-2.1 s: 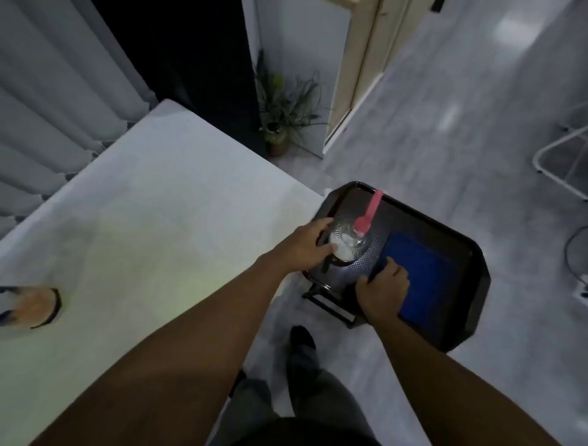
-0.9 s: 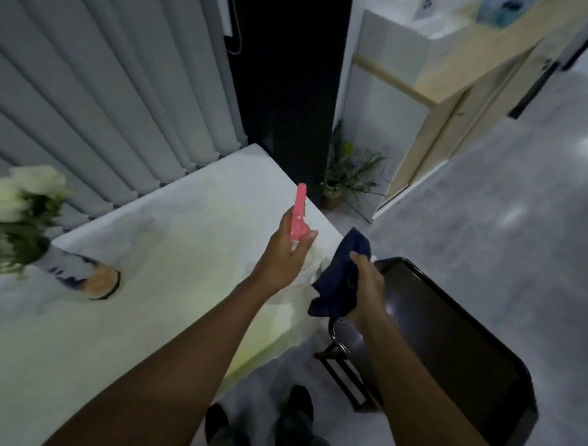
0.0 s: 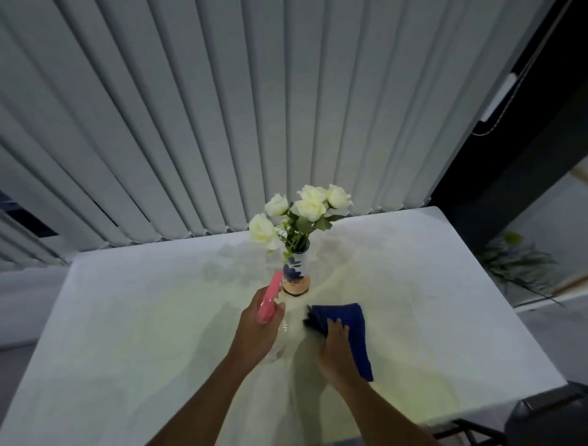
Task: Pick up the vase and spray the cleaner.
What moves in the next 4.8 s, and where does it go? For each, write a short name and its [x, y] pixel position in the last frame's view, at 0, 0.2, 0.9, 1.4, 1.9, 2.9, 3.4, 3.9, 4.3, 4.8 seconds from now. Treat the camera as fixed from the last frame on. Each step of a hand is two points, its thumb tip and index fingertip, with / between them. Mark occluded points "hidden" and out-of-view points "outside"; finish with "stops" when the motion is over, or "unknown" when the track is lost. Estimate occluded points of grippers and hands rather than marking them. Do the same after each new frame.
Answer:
clear spray bottle with pink trigger: [270, 322] [261, 324] [263, 319] [267, 287] [277, 295] [223, 284] [248, 288] [304, 288] [279, 289] [241, 295]
dark blue cloth: [345, 335] [332, 339] [330, 334] stops
blue and white vase with white roses: [295, 263] [295, 263] [297, 259] [302, 177] [305, 123] [316, 132] [303, 137] [298, 142] [302, 146] [300, 217]
left hand: [281, 302]/[279, 283] [275, 298]/[275, 288] [274, 291]/[273, 286] [272, 236]/[280, 243] [269, 219]/[285, 244] [200, 210]/[240, 219] [258, 217]/[270, 238] [315, 242]/[311, 246] [286, 241]/[288, 249] [261, 271]/[246, 256]
right hand: [322, 341]/[327, 322] [302, 327]/[317, 314] [291, 254]/[297, 245] [295, 145]/[307, 144] [292, 81]/[307, 80] [310, 93]/[315, 93] [287, 96]/[303, 95] [278, 105]/[296, 105] [285, 111]/[303, 111] [291, 202]/[304, 198]

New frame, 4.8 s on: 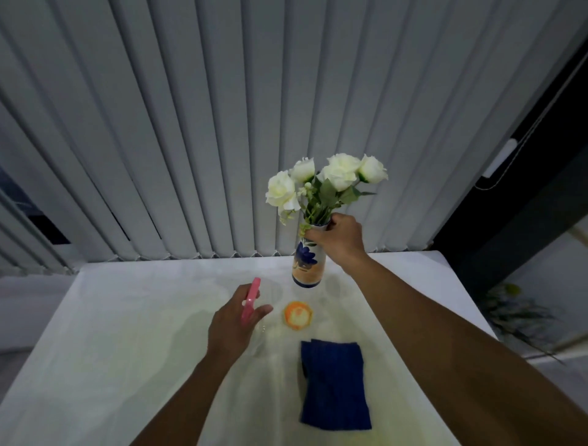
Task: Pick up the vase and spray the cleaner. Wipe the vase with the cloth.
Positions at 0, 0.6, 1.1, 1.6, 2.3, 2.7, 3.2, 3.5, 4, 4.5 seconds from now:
clear spray bottle with pink trigger: [248, 324] [237, 335] stops
dark blue cloth: [334, 384] [334, 384] [334, 384] [338, 366] [356, 352] [422, 229] [383, 214] [381, 192] [399, 206] [452, 200]
blue and white vase with white roses: [311, 250] [300, 295] [300, 299] [303, 297] [307, 283] [314, 237] [312, 181] [318, 180] stops
left hand: [272, 301]/[256, 284] [260, 318]/[241, 295] [287, 337]/[290, 322] [309, 293]/[301, 280] [316, 260]/[307, 249] [329, 201]/[318, 198] [328, 122]/[307, 141] [339, 121]/[322, 138] [346, 124]/[331, 136] [338, 118]/[328, 131]
right hand: [305, 236]/[317, 234] [294, 285]/[305, 279] [294, 292]/[303, 284] [302, 359]/[328, 349] [353, 350]/[349, 348] [371, 219]/[373, 218] [337, 258]/[318, 233] [320, 234]/[314, 206] [343, 231]/[334, 210] [349, 236]/[336, 240]

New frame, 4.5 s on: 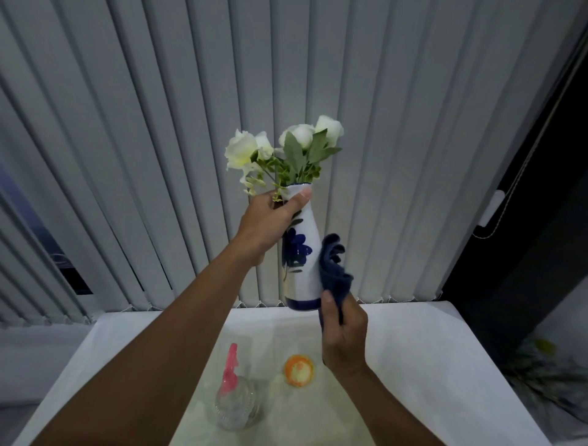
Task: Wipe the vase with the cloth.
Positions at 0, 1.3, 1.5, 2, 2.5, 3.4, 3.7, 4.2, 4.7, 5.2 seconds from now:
dark blue cloth: [334, 270] [337, 270] [335, 247] [316, 282] [334, 271] [335, 275] [329, 255] [353, 292] [333, 290] [317, 332]
blue and white vase with white roses: [300, 239] [306, 259] [307, 263] [303, 249] [302, 251] [303, 263] [305, 267] [305, 271] [302, 267] [303, 272]
left hand: [309, 189]/[306, 197] [316, 219]/[316, 225] [320, 218]/[319, 224] [309, 206]/[309, 213] [301, 209]/[307, 212] [315, 224]/[310, 227] [316, 228]/[314, 229] [312, 232]/[311, 231] [307, 229]/[307, 227] [320, 229]/[311, 228]
right hand: [324, 290]/[315, 293] [332, 270]/[325, 280] [328, 263]/[322, 260] [320, 307]/[317, 270] [328, 272]/[319, 270] [331, 277]/[326, 268] [326, 264]/[320, 256] [361, 264]/[352, 275] [325, 295]/[316, 289] [333, 302]/[322, 296]

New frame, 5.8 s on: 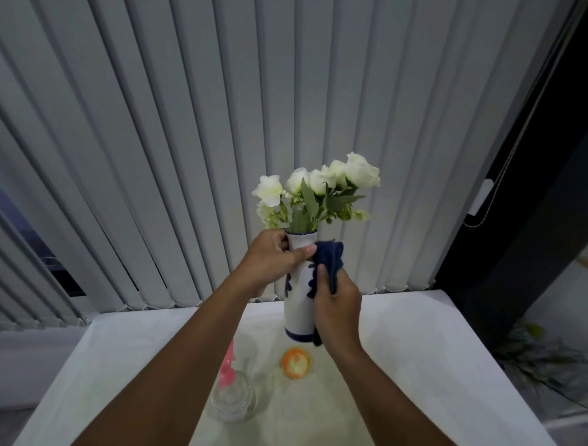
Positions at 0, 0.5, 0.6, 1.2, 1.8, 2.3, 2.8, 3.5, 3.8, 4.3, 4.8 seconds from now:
dark blue cloth: [329, 268] [316, 279] [327, 264] [308, 331] [331, 266] [311, 301] [311, 336] [322, 321] [322, 277] [325, 352] [346, 386]
blue and white vase with white roses: [301, 280] [295, 273] [301, 277] [297, 269] [302, 282] [298, 265] [306, 268] [295, 286] [299, 292] [297, 302] [297, 345]
left hand: [313, 247]/[310, 240] [306, 239]/[303, 235] [309, 239]/[308, 233] [308, 228]/[306, 227] [316, 242]/[310, 248] [302, 229]/[303, 230] [302, 232]/[307, 225] [309, 251]/[305, 248] [308, 261]/[305, 253] [299, 282]/[292, 270] [306, 329]/[297, 317]
right hand: [323, 267]/[316, 274] [312, 298]/[310, 283] [320, 266]/[312, 274] [321, 290]/[301, 291] [327, 262]/[319, 267] [306, 324]/[308, 294] [322, 288]/[304, 297] [321, 302]/[313, 312] [316, 284]/[309, 290] [331, 347]/[327, 355] [351, 374]/[347, 383]

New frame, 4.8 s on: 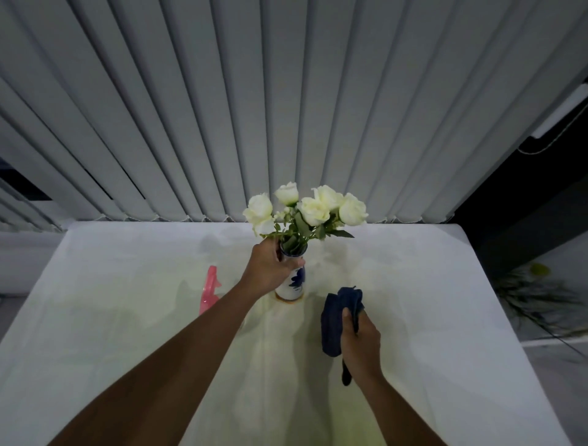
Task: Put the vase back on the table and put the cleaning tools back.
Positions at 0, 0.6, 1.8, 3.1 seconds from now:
clear spray bottle with pink trigger: [210, 303] [210, 303] [213, 312] outside
dark blue cloth: [341, 321] [336, 328] [287, 341] outside
left hand: [302, 262]/[294, 247] [299, 271]/[292, 250] [219, 313]/[226, 302] outside
right hand: [348, 310]/[342, 318] [344, 316]/[337, 320] [288, 324]/[294, 319] outside

